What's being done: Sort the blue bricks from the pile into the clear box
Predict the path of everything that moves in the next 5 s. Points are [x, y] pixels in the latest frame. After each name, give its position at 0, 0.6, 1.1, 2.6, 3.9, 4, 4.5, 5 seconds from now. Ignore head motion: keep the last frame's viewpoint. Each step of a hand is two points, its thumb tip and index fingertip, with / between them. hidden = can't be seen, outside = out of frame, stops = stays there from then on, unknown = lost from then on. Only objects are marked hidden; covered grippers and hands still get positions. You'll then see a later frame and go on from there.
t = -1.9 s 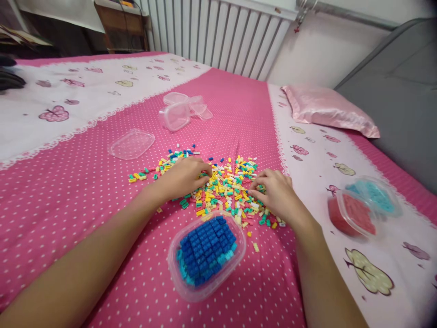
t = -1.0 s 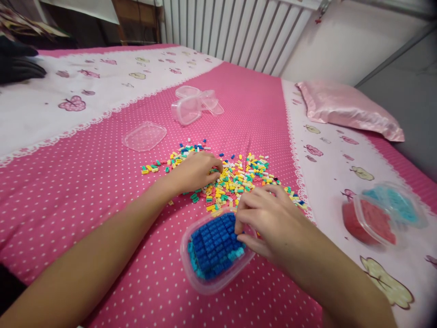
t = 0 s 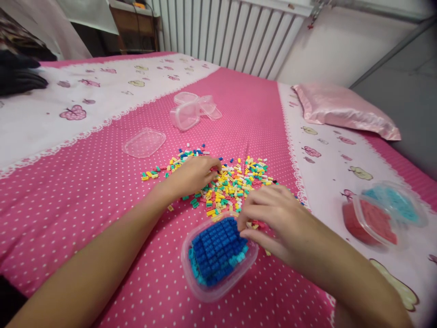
left hand: [216, 173]/[221, 173] [211, 161]/[223, 158] [213, 155]/[220, 147] [235, 189]/[241, 166] [223, 158]/[224, 160] stops
right hand: [240, 228]/[243, 234] [256, 173]/[258, 161] [250, 174]/[273, 141] [241, 226]/[238, 228] [244, 226]/[241, 232] [243, 226]/[240, 230] [243, 225]/[242, 230] [243, 226]/[244, 230]

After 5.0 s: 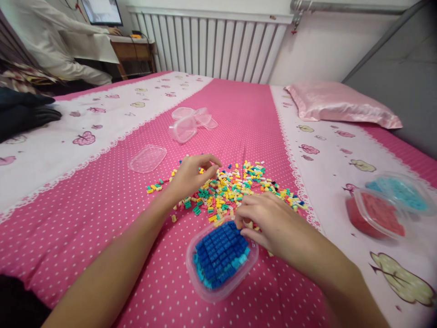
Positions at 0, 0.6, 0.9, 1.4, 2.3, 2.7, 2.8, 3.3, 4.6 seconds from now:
small blue brick: [229, 167] [229, 167] [229, 167] [229, 167] [229, 167] [228, 165] [229, 173] [235, 189] hidden
left hand: [218, 167]/[221, 168] [218, 168]/[222, 169] [217, 168]/[221, 169] [218, 169]/[222, 170] [222, 173]/[225, 174] [222, 175]/[225, 172] [226, 179]/[228, 174] [186, 166]/[183, 166] [186, 166]/[188, 165]
right hand: [244, 229]/[244, 233] [245, 225]/[244, 235] [242, 226]/[242, 234] [237, 226]/[240, 235] [249, 190]/[246, 192] [241, 184]/[237, 178] [238, 183]/[233, 177] [238, 188]/[234, 190] [221, 258]/[221, 265]

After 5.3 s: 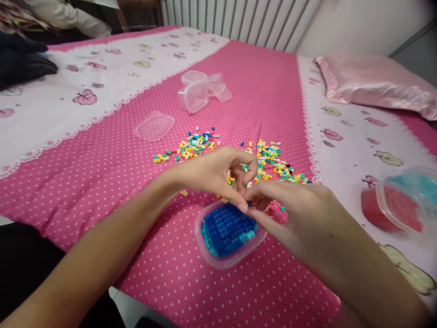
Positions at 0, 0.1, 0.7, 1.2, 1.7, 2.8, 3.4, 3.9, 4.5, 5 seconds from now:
clear plastic box of blue bricks: [231, 231] [231, 231] [231, 231] [231, 231] [228, 233] [235, 213] stops
small blue brick: hidden hidden hidden hidden hidden [224, 137] [246, 186] hidden hidden hidden
left hand: [254, 225]/[244, 186] [252, 232]/[244, 193] [228, 227]/[238, 200] [229, 223]/[236, 197] [210, 130]/[210, 136] [224, 139]/[221, 138] [248, 193]/[238, 184] [243, 179]/[239, 171] [242, 182]/[239, 172] [241, 187]/[240, 175]
right hand: [255, 208]/[245, 209] [254, 210]/[244, 212] [234, 223]/[233, 233] [236, 223]/[236, 235] [224, 247]/[216, 210] [257, 172]/[248, 155] [254, 190]/[248, 191] [256, 219]/[248, 223] [257, 215]/[252, 221] [251, 212]/[249, 222]

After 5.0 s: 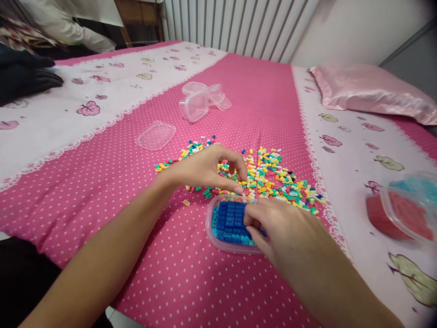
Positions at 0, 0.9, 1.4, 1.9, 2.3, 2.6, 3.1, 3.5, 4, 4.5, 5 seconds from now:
small blue brick: hidden hidden hidden hidden hidden hidden [232, 146] [254, 170] [257, 172] [257, 173] [260, 173]
left hand: [246, 197]/[244, 184] [244, 194]/[243, 183] [209, 146]/[214, 145] [208, 147]/[211, 147] [199, 143]/[204, 145] [199, 143]/[202, 143] [233, 147]/[233, 145] [259, 173]/[257, 170] [257, 177]/[253, 170] [258, 179]/[253, 173] [261, 180]/[253, 172]
right hand: [256, 223]/[255, 233] [258, 221]/[256, 230] [270, 205]/[264, 206] [266, 199]/[259, 199] [264, 199]/[258, 200] [263, 200]/[259, 200] [255, 186]/[252, 173] [252, 175]/[250, 168] [252, 175]/[260, 173] [252, 176]/[257, 173] [253, 177]/[266, 175]

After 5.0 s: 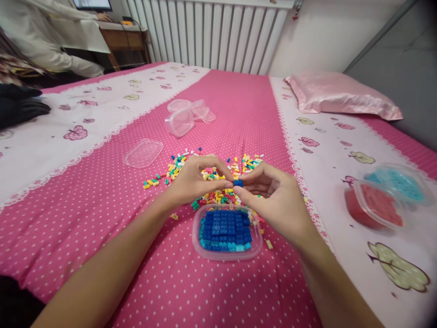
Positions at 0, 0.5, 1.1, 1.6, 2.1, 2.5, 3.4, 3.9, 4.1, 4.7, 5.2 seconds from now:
small blue brick: [238, 183] [234, 187] [231, 188] [230, 190] [233, 197] [242, 201] [241, 202] hidden hidden hidden hidden
left hand: [238, 190]/[232, 183] [234, 192]/[229, 188] [230, 193]/[227, 187] [232, 194]/[225, 191] [235, 201]/[230, 195] [244, 213]/[237, 198] [244, 212]/[238, 194] [240, 213]/[233, 199] stops
right hand: [230, 188]/[243, 184] [227, 189]/[243, 191] [230, 192]/[238, 193] [234, 191]/[236, 196] [238, 198]/[239, 196] [245, 203]/[241, 202] [244, 208]/[247, 205] [263, 229]/[258, 236] [261, 226]/[256, 233] [262, 229]/[258, 235] [259, 228]/[254, 232]

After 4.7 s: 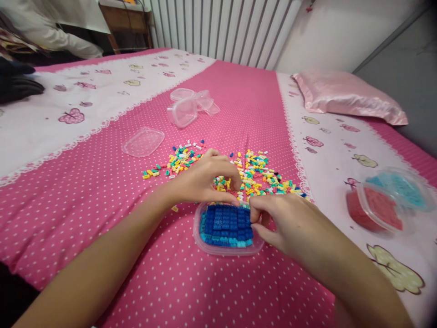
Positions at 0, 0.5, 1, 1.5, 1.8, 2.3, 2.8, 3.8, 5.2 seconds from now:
small blue brick: hidden hidden hidden hidden hidden hidden hidden [229, 172] [210, 208]
left hand: [245, 207]/[236, 194] [243, 207]/[237, 194] [245, 207]/[236, 195] [243, 206]/[235, 194] [237, 193]/[229, 184] [191, 136]/[189, 144] [187, 155]/[191, 158] [226, 173]/[227, 174] [221, 176]/[216, 174]
right hand: [264, 226]/[261, 232] [261, 225]/[256, 228] [267, 229]/[262, 234] [264, 229]/[259, 237] [257, 228]/[253, 234] [260, 228]/[256, 234] [260, 222]/[259, 230] [245, 181]/[239, 177] [221, 208]/[213, 210]

